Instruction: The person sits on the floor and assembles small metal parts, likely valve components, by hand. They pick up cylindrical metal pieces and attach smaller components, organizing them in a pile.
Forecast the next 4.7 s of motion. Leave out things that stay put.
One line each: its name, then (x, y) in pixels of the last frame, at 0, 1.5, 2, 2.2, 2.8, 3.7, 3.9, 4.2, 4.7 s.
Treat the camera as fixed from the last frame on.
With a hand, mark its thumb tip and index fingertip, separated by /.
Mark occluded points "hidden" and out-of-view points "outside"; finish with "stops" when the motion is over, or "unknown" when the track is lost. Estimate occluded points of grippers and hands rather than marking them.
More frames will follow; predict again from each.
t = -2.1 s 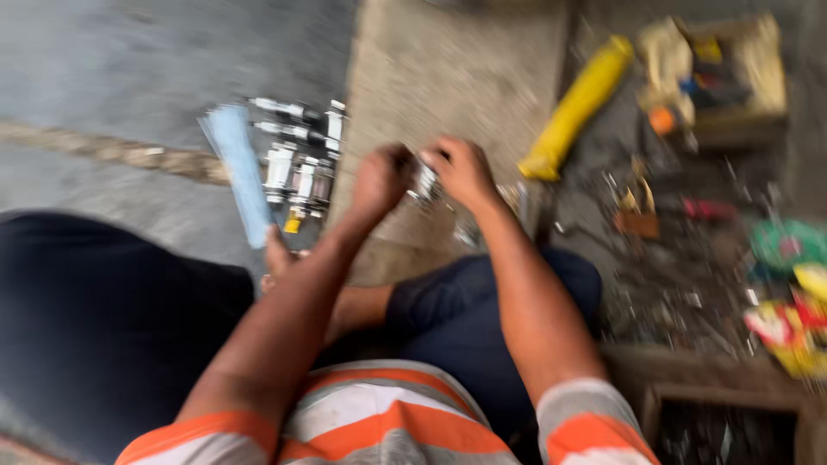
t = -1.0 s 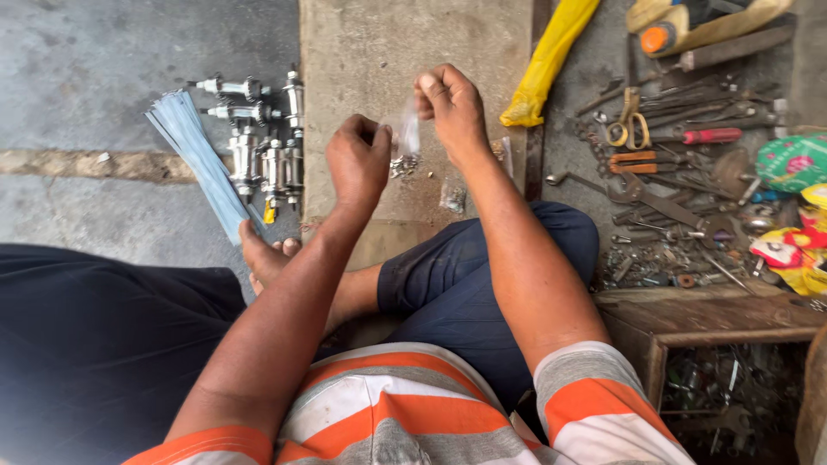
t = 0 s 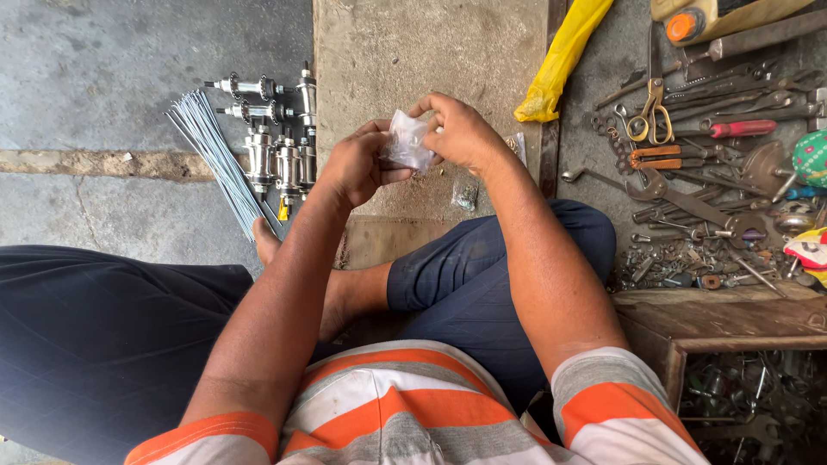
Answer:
small clear plastic bag: (408, 142) (415, 145) (414, 148) (406, 143) (405, 98) (396, 108) (398, 111) (394, 115) (290, 56)
left hand: (385, 136)/(403, 127) (386, 122)/(385, 131) (391, 126)/(385, 115) (382, 124)/(381, 115) (372, 114)/(380, 110) (402, 123)/(384, 107) (397, 130)/(383, 108) (365, 107)/(374, 116) (257, 79)/(257, 96)
right hand: (427, 143)/(413, 119) (423, 126)/(404, 127) (418, 128)/(406, 139) (418, 124)/(404, 138) (430, 112)/(415, 124) (423, 100)/(422, 109) (423, 101)/(423, 111) (421, 108)/(422, 118) (442, 86)/(416, 114)

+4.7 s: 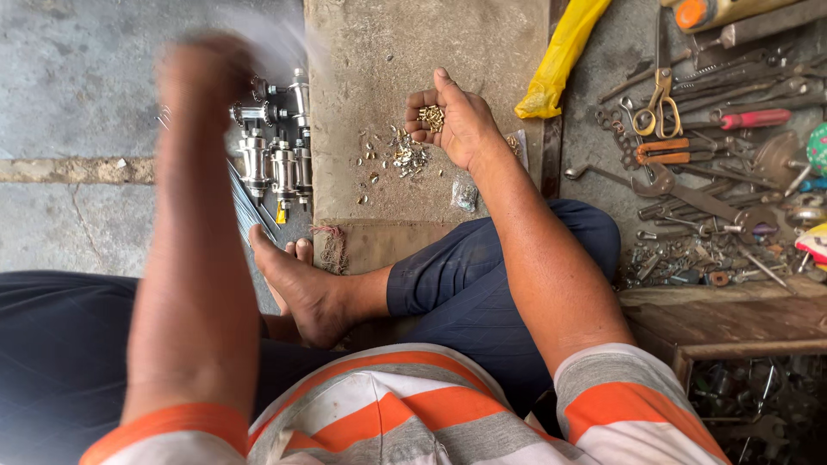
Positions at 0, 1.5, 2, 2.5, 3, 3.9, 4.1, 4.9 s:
handful of brass spoke nipples: (430, 119) (338, 165) (354, 162) (369, 168) (375, 167) (383, 170) (377, 166) (372, 170)
left hand: (239, 66)/(241, 85) (337, 140)/(345, 134) (350, 140)/(366, 134) (377, 144)/(380, 151) (378, 142)/(384, 146) (371, 141)/(382, 151) (364, 144)/(380, 150) (375, 153)/(379, 151)
right hand: (441, 71)/(413, 103) (421, 176)/(435, 147) (464, 136)/(464, 132) (453, 121)/(451, 116) (444, 120)/(446, 116) (374, 149)/(375, 145) (385, 142)/(386, 136) (425, 52)/(433, 48)

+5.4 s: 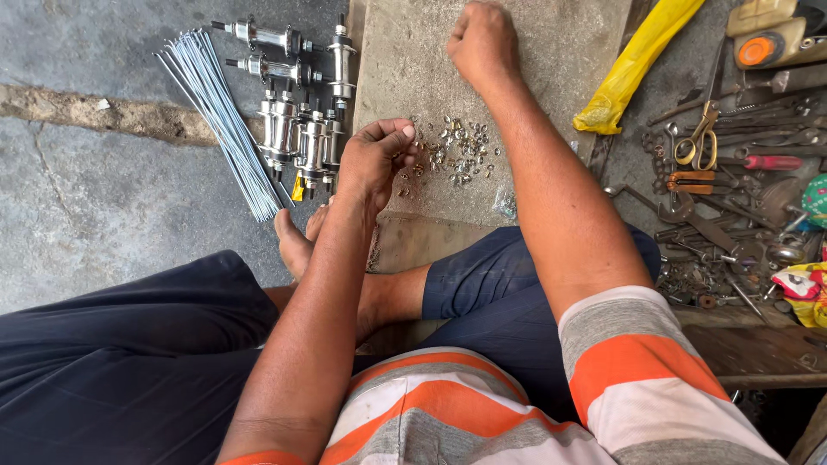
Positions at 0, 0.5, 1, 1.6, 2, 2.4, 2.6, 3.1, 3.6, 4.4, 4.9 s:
handful of brass spoke nipples: (398, 152) (405, 154) (394, 144) (396, 140) (413, 149) (418, 154) (405, 157) (397, 161) (396, 153) (403, 154) (410, 156)
left hand: (409, 128)/(411, 124) (407, 122)/(413, 124) (387, 124)/(404, 121) (382, 123)/(408, 112) (404, 133)/(426, 123) (414, 132)/(419, 131) (412, 127)/(418, 135) (390, 126)/(402, 130) (381, 124)/(409, 130) (376, 113)/(420, 118) (406, 134)/(424, 127)
right hand: (458, 39)/(462, 38) (420, 128)/(421, 121) (415, 117)/(419, 111) (433, 26)/(441, 17) (428, 138)/(434, 129) (449, 125)/(453, 123) (436, 128)/(439, 125) (402, 145)/(403, 135) (438, 96)/(441, 95) (410, 151)/(408, 137) (469, 123)/(473, 121)

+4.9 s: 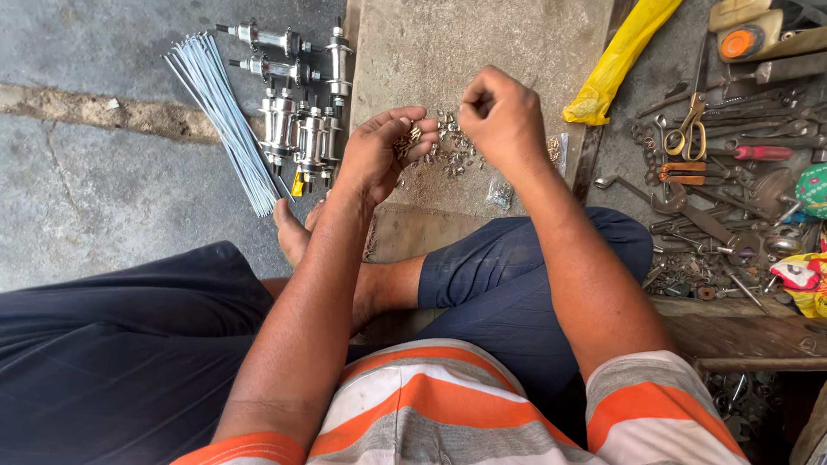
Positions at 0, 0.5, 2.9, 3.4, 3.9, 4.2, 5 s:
handful of brass spoke nipples: (406, 142) (401, 150) (391, 146) (386, 147) (371, 136) (376, 138) (376, 142)
left hand: (401, 119)/(419, 113) (414, 122)/(414, 127) (397, 124)/(399, 121) (395, 124)/(397, 119) (373, 107)/(374, 112) (378, 108)/(378, 114) (373, 112)/(380, 118)
right hand: (461, 106)/(465, 103) (435, 111)/(435, 105) unknown

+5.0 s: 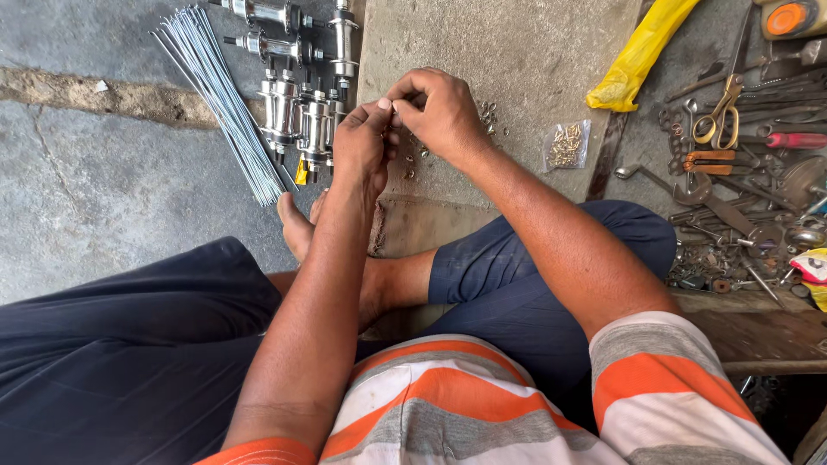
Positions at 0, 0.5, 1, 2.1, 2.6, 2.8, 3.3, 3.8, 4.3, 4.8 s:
left hand: (384, 102)/(391, 108) (384, 111)/(398, 101) (387, 103)/(393, 107) (404, 106)/(408, 112) (389, 114)/(405, 104) (391, 113)/(406, 103) (383, 100)/(384, 97) (398, 107)/(400, 101) (397, 98)/(406, 102) (375, 107)/(393, 98)
right hand: (393, 105)/(396, 103) (412, 32)/(412, 29) (416, 14)/(419, 7) (414, 105)/(412, 101) (416, 29)/(421, 26) unknown

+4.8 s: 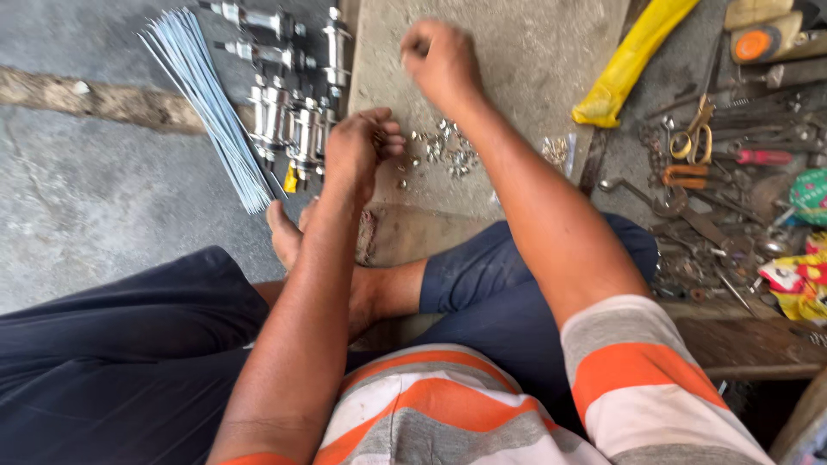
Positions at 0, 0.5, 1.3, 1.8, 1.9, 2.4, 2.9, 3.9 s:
handful of brass spoke nipples: (379, 137) (382, 142) (394, 153) (391, 151) (390, 151) (390, 146) (392, 144) (400, 151)
left hand: (369, 123)/(387, 114) (381, 115)/(386, 121) (397, 124)/(397, 132) (392, 122)/(397, 129) (390, 120)/(394, 128) (383, 118)/(399, 128) (386, 129)/(394, 123) (408, 131)/(409, 129)
right hand: (407, 55)/(408, 49) (413, 11)/(430, 8) (425, 124)/(432, 120) (402, 120)/(404, 118) (400, 124)/(402, 120) (407, 124)/(410, 118) outside (429, 114)/(432, 115)

